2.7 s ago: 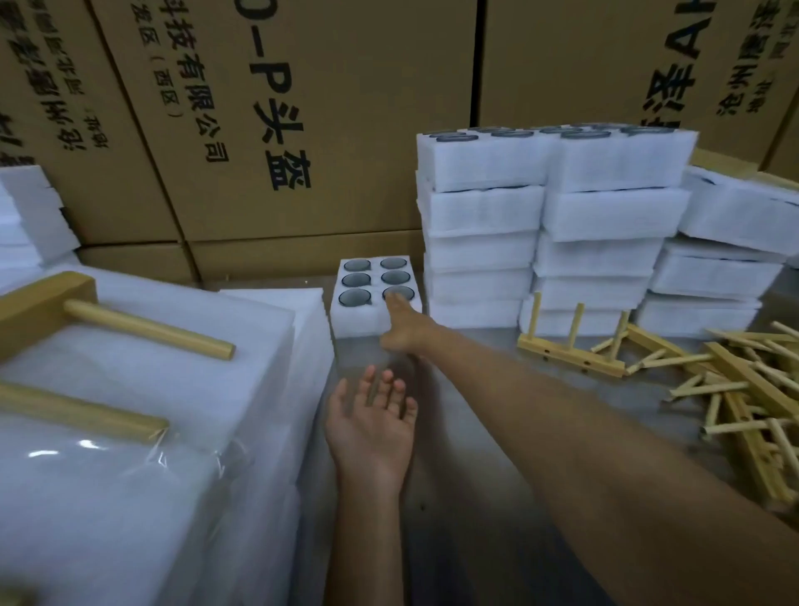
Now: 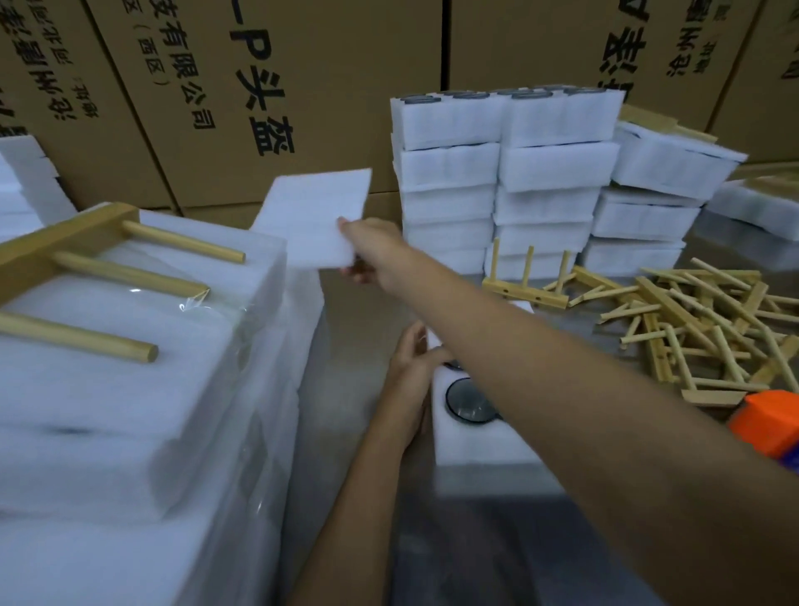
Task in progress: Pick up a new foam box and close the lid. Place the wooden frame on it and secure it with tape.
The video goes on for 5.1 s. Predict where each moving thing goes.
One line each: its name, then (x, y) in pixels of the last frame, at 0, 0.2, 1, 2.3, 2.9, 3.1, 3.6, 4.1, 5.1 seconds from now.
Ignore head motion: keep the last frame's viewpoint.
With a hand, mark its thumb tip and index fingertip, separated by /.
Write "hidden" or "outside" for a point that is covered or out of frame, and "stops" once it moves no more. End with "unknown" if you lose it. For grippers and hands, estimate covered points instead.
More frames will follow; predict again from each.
white foam box with six cups: hidden (505, 386) (509, 412) (506, 405) (521, 415) (522, 418) (521, 418) (533, 451) (548, 468)
white foam lid sheet: (312, 219) (395, 240) (509, 363) (510, 362) (523, 368) (526, 369) (528, 376) (549, 407) (569, 423)
wooden frame with three pegs: (526, 282) (526, 282) (529, 280) (522, 350) (514, 358) (515, 361) (496, 350) (513, 379) (631, 438)
orange and blue tape dispenser: (772, 427) (772, 427) (772, 427) (772, 427) (772, 427) (772, 427) (772, 427) (772, 427) outside
right hand: (340, 223)/(340, 238) (434, 243)/(438, 251) (551, 287)/(545, 276) (593, 311)/(561, 311) (562, 348)/(541, 307) (548, 376)/(534, 312) (544, 348)/(545, 316) (562, 376)/(557, 340) outside

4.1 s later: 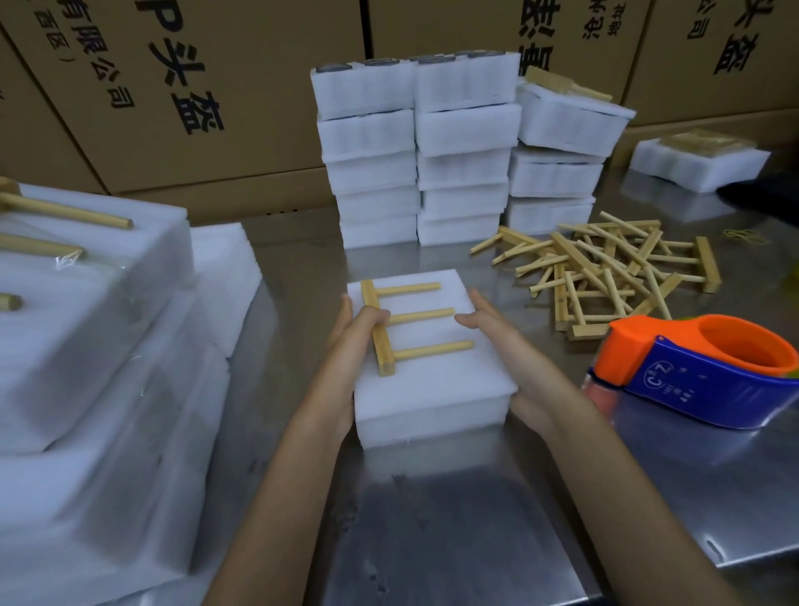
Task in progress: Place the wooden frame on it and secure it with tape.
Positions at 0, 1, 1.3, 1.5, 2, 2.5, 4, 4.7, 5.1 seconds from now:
orange and blue tape dispenser: (697, 369) (614, 330) (586, 333) (566, 339) (541, 342) (542, 284) (574, 297) (605, 275) (612, 290)
left hand: (392, 313)/(365, 291) (516, 328)/(561, 317) (504, 328)/(518, 327) (487, 318)/(499, 324) (483, 310)/(488, 315) (439, 266)/(452, 263) (280, 273)/(256, 279) (290, 231)/(254, 233) (295, 314)/(273, 315)
right hand: (452, 318)/(457, 289) (695, 259)/(677, 306) (634, 251)/(630, 308) (571, 256)/(566, 306) (538, 409)/(525, 280) (551, 322)/(537, 212) (587, 332)/(541, 247) (610, 313)/(611, 215) (621, 326)/(601, 237)

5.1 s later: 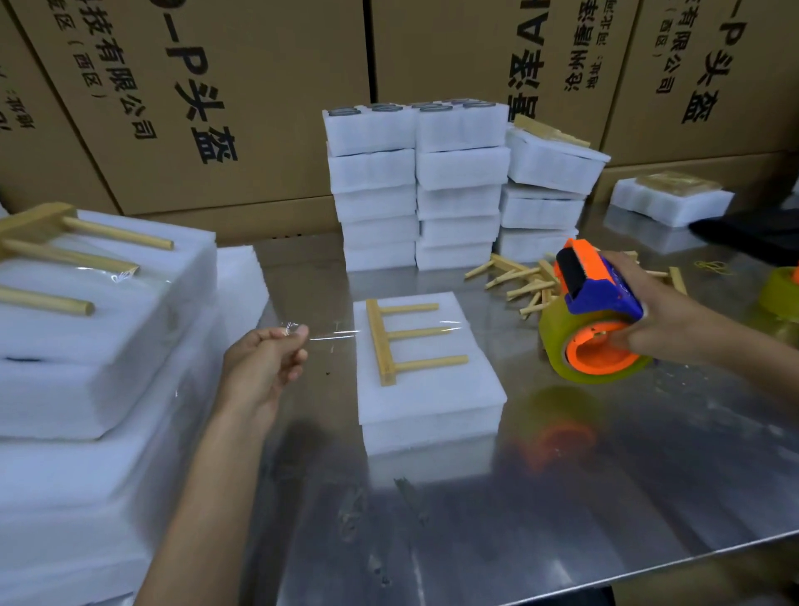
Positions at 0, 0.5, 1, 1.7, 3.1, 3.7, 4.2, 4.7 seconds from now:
orange and blue tape dispenser: (593, 312) (585, 313) (571, 302) (576, 300) (570, 298) (564, 294) (573, 303) (571, 321)
left hand: (308, 328)/(288, 328) (304, 328)/(284, 329) (335, 359)/(329, 367) (487, 275)/(494, 265) (516, 294)/(511, 301) (506, 293)/(504, 295) (508, 298)/(510, 304) (499, 319)/(495, 299)
right hand: (600, 343)/(580, 265) (596, 346)/(565, 263) (585, 325)/(547, 257) (585, 327)/(555, 250) (578, 331)/(553, 244) (575, 322)/(552, 241) (585, 332)/(549, 252) (582, 322)/(534, 267)

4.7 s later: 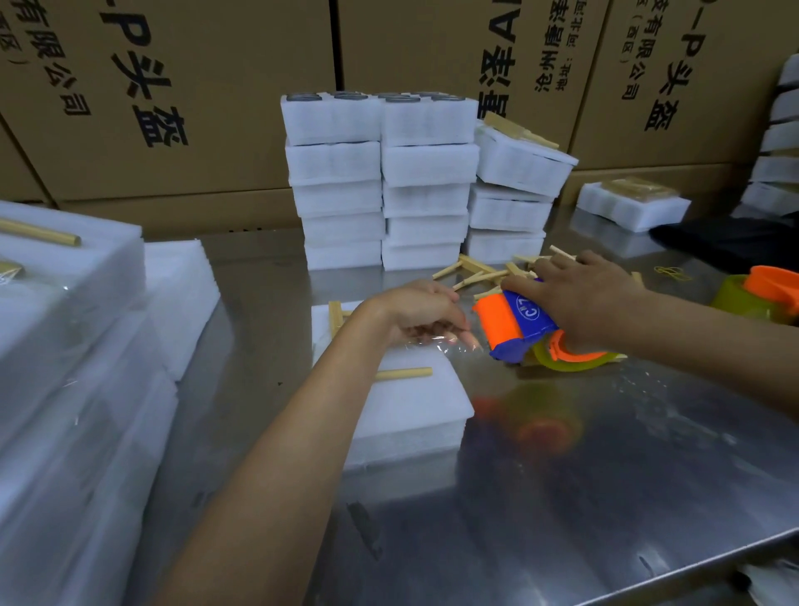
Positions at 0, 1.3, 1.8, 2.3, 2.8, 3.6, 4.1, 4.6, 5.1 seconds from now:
white foam box with six cups: (402, 419) (402, 419) (402, 419) (402, 419) (402, 419) (389, 406) (335, 359) (255, 275) (228, 217)
white foam lid sheet: (393, 371) (393, 371) (393, 371) (393, 371) (393, 371) (385, 364) (324, 320) (257, 243) (237, 197)
wooden frame with three pegs: (362, 344) (362, 344) (362, 344) (362, 344) (362, 344) (362, 344) (306, 302) (267, 232) (243, 191)
orange and blue tape dispenser: (537, 329) (615, 372) (593, 355) (580, 396) (600, 401) (600, 401) (600, 401) (600, 401) hidden
left hand: (464, 326)/(461, 304) (450, 340)/(474, 294) (453, 349)/(482, 309) (451, 361)/(465, 322) (472, 339)/(476, 293) (334, 342)/(328, 333) (278, 317)/(272, 309) (198, 319)/(223, 310) (224, 304)/(227, 299)
right hand: (548, 330)/(501, 271) (598, 351)/(600, 347) (607, 403)/(599, 315) (595, 462)/(566, 348) (506, 379)/(494, 317) (422, 354)/(409, 359) (379, 322)/(376, 323) (312, 274)/(297, 281) (270, 212)/(260, 226)

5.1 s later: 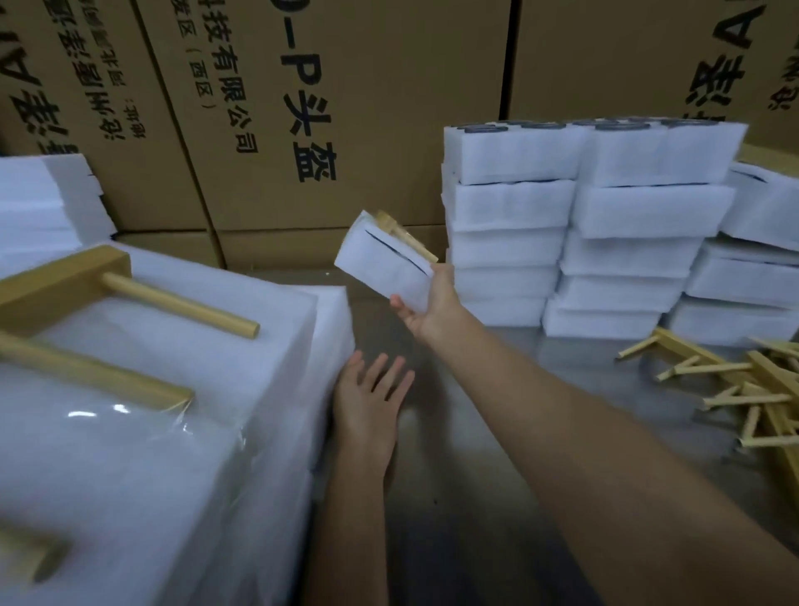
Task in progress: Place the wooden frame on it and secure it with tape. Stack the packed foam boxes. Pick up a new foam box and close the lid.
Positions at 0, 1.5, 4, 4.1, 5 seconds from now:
white foam box with six cups: (382, 265) (402, 298) stops
white foam lid sheet: (397, 244) (403, 277) stops
wooden frame with three pegs: (402, 235) (401, 263) stops
white foam box with six cups: (514, 152) (510, 149) hidden (582, 494) (582, 530)
white foam lid sheet: (325, 322) (325, 322) (389, 302) (451, 300) (573, 458)
left hand: (364, 365)/(365, 356) (369, 363)/(387, 347) unknown
right hand: (425, 260)/(408, 273) (518, 164)/(495, 129) (441, 319)/(448, 362) (531, 337)/(548, 391) outside

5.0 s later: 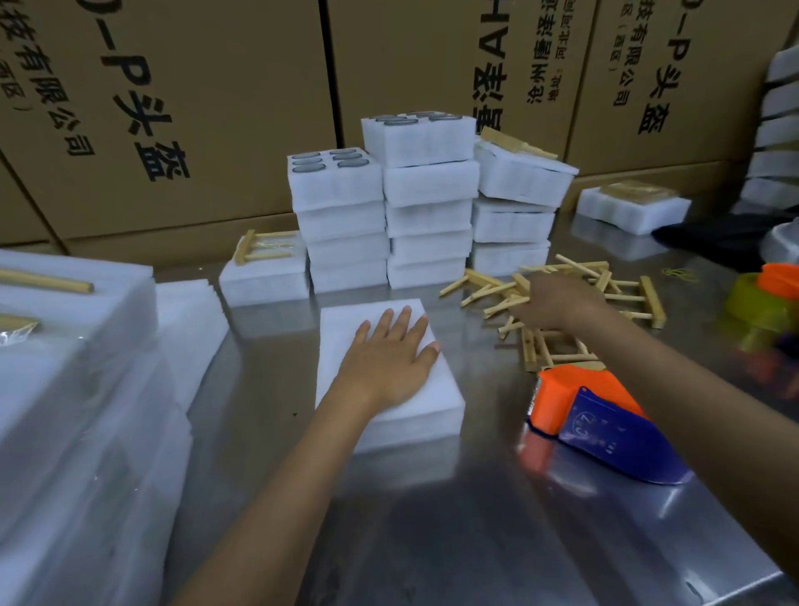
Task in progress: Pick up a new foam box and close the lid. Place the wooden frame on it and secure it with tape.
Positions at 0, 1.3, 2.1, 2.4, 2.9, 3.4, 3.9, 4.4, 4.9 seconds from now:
orange and blue tape dispenser: (605, 422) (605, 422) (605, 422) (605, 422) (605, 422) (605, 416) (609, 422) (588, 434) (544, 421)
white foam box with six cups: (393, 402) (393, 402) (394, 402) (394, 406) (395, 426) (396, 426) (400, 451) stops
white foam lid sheet: (387, 360) (385, 370) (388, 361) (389, 365) (390, 385) (394, 390) stops
wooden frame with three pegs: (539, 319) (362, 324) (368, 350) (371, 377) stops
left hand: (432, 342)/(424, 311) (322, 279)/(346, 285) (342, 323)/(354, 330) (336, 336)/(368, 348) (324, 358)/(357, 359) (317, 361)/(344, 357) (337, 350)/(348, 317) (495, 426)/(521, 428) (459, 387)/(471, 400)
right hand: (511, 310)/(530, 307) (411, 265)/(396, 266) (423, 319)/(408, 331) (428, 339)/(411, 328) (443, 358)/(422, 347) (621, 380)/(628, 389) (646, 364)/(639, 377) (608, 349)/(615, 395) (520, 325)/(552, 391)

